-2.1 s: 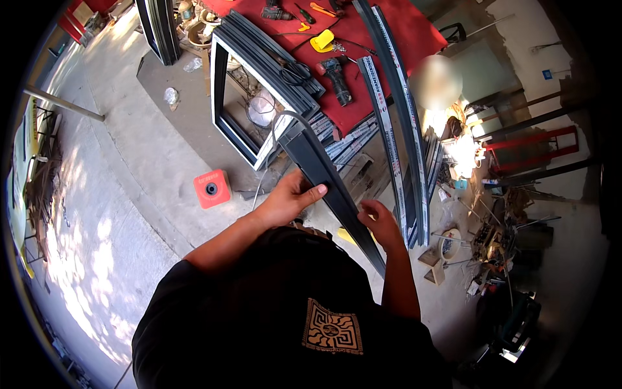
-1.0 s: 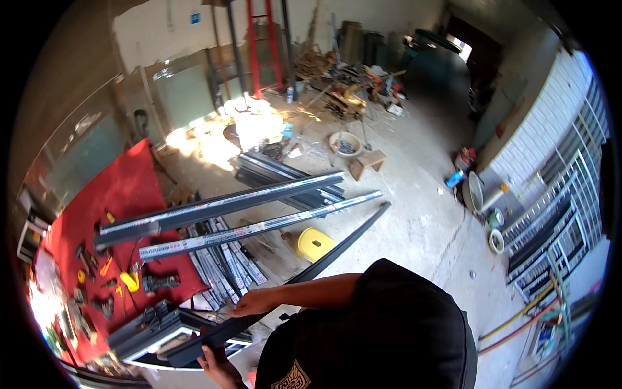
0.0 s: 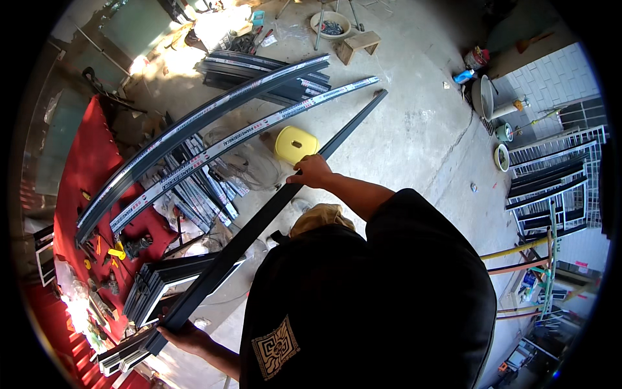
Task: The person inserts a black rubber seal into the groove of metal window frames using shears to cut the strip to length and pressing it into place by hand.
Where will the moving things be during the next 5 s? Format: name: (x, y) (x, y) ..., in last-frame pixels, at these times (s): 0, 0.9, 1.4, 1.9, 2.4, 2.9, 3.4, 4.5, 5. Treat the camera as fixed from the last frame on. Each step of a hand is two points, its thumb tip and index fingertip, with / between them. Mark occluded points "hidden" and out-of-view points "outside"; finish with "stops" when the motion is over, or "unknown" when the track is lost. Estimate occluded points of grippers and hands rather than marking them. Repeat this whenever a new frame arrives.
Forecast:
long dark metal frame profile: (262, 218) (266, 218) (264, 214) (266, 212) (267, 206) (266, 214) (270, 208) (278, 209) (278, 204)
long rubber seal strip: hidden (234, 303) (233, 304) (233, 306) (230, 297) (237, 307) (229, 315) (226, 331) (224, 329)
left hand: (157, 326)/(157, 310) (153, 335)/(154, 319) (148, 330)/(147, 315) (148, 331)/(147, 315) (144, 329)/(144, 313) (149, 333)/(148, 316) (149, 333)/(149, 318) (157, 336)/(156, 321) (150, 337)/(150, 320)
right hand: (289, 179)/(298, 170) (312, 185)/(303, 156) (272, 231)/(252, 201) (309, 182)/(303, 151) (295, 205)/(281, 174) (301, 201)/(288, 167) (314, 188)/(304, 157) (327, 184)/(314, 155) (314, 181)/(309, 154)

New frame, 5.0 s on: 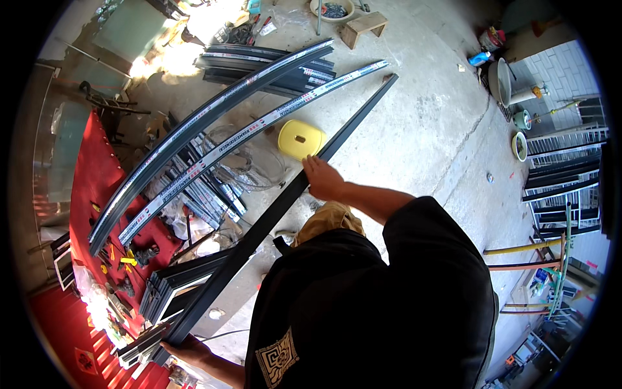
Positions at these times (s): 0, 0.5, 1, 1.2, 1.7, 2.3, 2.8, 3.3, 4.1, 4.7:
long dark metal frame profile: (273, 216) (276, 210) (276, 212) (277, 212) (279, 212) (245, 262) (210, 289) (200, 286) (195, 289) (183, 300)
large black-handled shears: hidden hidden hidden hidden hidden hidden (152, 296) (152, 296) (155, 288) (133, 290)
long rubber seal strip: (227, 333) (224, 340) (228, 341) (228, 341) (229, 341) (244, 345) (205, 346) (215, 330) (235, 339) (217, 337)
left hand: (161, 343)/(160, 327) (158, 342)/(157, 327) (162, 345)/(160, 328) (162, 344)/(161, 327) (164, 342)/(163, 326) (172, 342)/(174, 329) (175, 317)/(181, 307) (180, 294)/(183, 287) (183, 290)/(184, 285) (170, 300)/(166, 296)
right hand: (312, 185)/(306, 157) (316, 182)/(312, 158) (324, 176)/(318, 153) (325, 176)/(319, 152) (327, 175)/(322, 150) (332, 174)/(326, 146) (279, 173)/(268, 157) (172, 272)/(161, 264) (157, 279)/(149, 272) (140, 277)/(133, 268)

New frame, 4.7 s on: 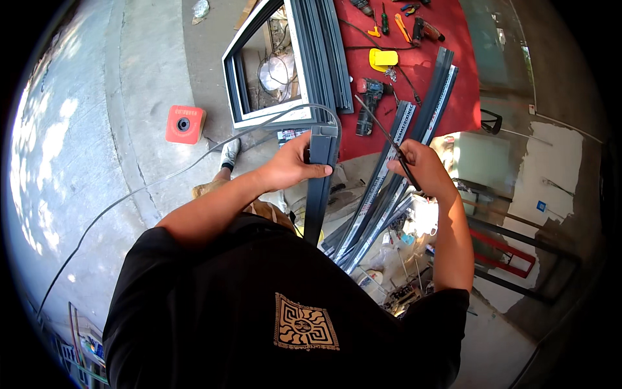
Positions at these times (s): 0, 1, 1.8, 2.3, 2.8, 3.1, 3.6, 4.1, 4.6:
long dark metal frame profile: (317, 194) (307, 198) (308, 198) (306, 198) (303, 197) (305, 196) (305, 191) (300, 186) (298, 184)
large black-handled shears: (397, 149) (374, 155) (372, 153) (374, 152) (372, 150) (371, 151) (398, 104) (343, 88) (339, 81)
long rubber seal strip: (214, 148) (199, 155) (200, 156) (201, 158) (196, 169) (197, 172) (195, 172) (188, 173) (185, 165)
left hand: (330, 168)/(333, 141) (327, 167)/(330, 140) (326, 168)/(321, 126) (316, 160)/(317, 95) (317, 158)/(336, 115) (318, 159)/(335, 116) (312, 155)/(327, 113) (298, 150)/(309, 111) (294, 147)/(306, 109)
right hand: (389, 166)/(400, 162) (383, 183)/(398, 149) (381, 177)/(403, 149) (381, 178)/(402, 151) (381, 175)/(402, 152) (377, 176)/(395, 147) (382, 118)/(398, 115) (340, 100)/(349, 95) (333, 115)/(328, 114)

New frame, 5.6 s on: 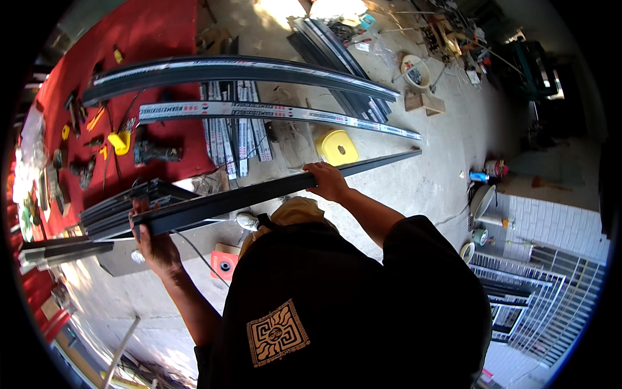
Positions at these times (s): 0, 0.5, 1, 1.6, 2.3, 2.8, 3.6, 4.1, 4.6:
long dark metal frame profile: (272, 190) (269, 186) (232, 189) (226, 156) (217, 91) (209, 82) (216, 76) stops
metal frame profile with printed white film: (287, 113) (287, 113) (287, 113) (287, 113) (287, 113) (287, 113) (232, 123) (241, 158) (243, 194)
long rubber seal strip: (199, 255) (184, 274) (157, 289) (149, 274) (176, 278) (193, 298) (148, 251) (150, 235) (153, 258)
left hand: (140, 226)/(131, 206) (76, 250)/(73, 228) (66, 277)/(62, 253) (63, 254)/(59, 232) (120, 266)/(118, 261) (147, 272)/(150, 266) (151, 247)/(159, 243) (148, 241)/(153, 235) (153, 265)/(150, 258)
right hand: (307, 189)/(304, 167) (284, 195)/(277, 174) (250, 195)/(237, 173) (251, 158)/(242, 140) (229, 100)/(226, 81) (225, 90)/(222, 74) (220, 137)/(220, 116) (230, 177)/(226, 163) (246, 216)/(237, 201)

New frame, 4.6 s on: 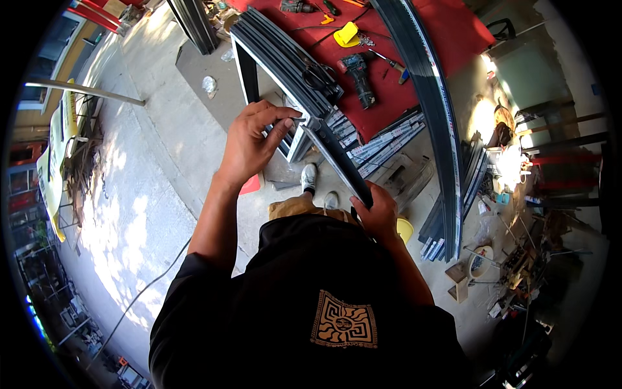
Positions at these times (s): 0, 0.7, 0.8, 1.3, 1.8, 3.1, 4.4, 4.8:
metal frame profile with printed white film: (350, 177) (323, 206) (322, 208) (321, 212) (319, 218) (314, 220) (312, 209) (313, 212)
long rubber seal strip: (296, 119) (222, 230) (219, 226) (202, 203) (250, 173) (193, 217) (220, 211) (222, 212)
left hand: (288, 121)/(295, 115) (272, 156)/(276, 151) (271, 158)/(276, 155) (258, 172)/(263, 166) (258, 181)/(261, 175) (252, 184)/(257, 180) (262, 181)/(282, 167) (262, 183)/(280, 168)
right hand: (355, 197)/(365, 182) (333, 233)/(341, 214) (329, 235)/(338, 216) (323, 236)/(333, 218) (318, 239)/(327, 223) stops

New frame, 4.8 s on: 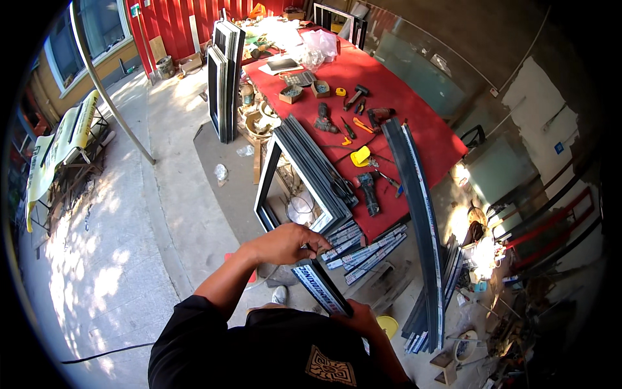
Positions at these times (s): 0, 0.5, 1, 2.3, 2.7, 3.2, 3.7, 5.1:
metal frame profile with printed white film: (328, 294) (332, 287) (330, 296) (341, 303) (340, 303) (338, 304) (335, 306) (290, 355)
long rubber seal strip: (270, 274) (288, 254) (245, 284) (237, 277) (229, 289) (213, 295) (231, 291) (148, 309)
left hand: (312, 255)/(329, 245) (295, 236)/(297, 235) (319, 283)/(317, 268) (320, 283)/(318, 267) (320, 284)/(317, 268) (314, 282)/(310, 270) (313, 283)/(308, 270) (243, 328)/(247, 318)
right hand: (333, 315)/(339, 304) (338, 311)/(348, 299) (348, 303)/(347, 297) (364, 313)/(365, 305) (347, 296)/(346, 291) (366, 329)/(368, 325) (355, 307)/(356, 302) (326, 354)/(324, 350)

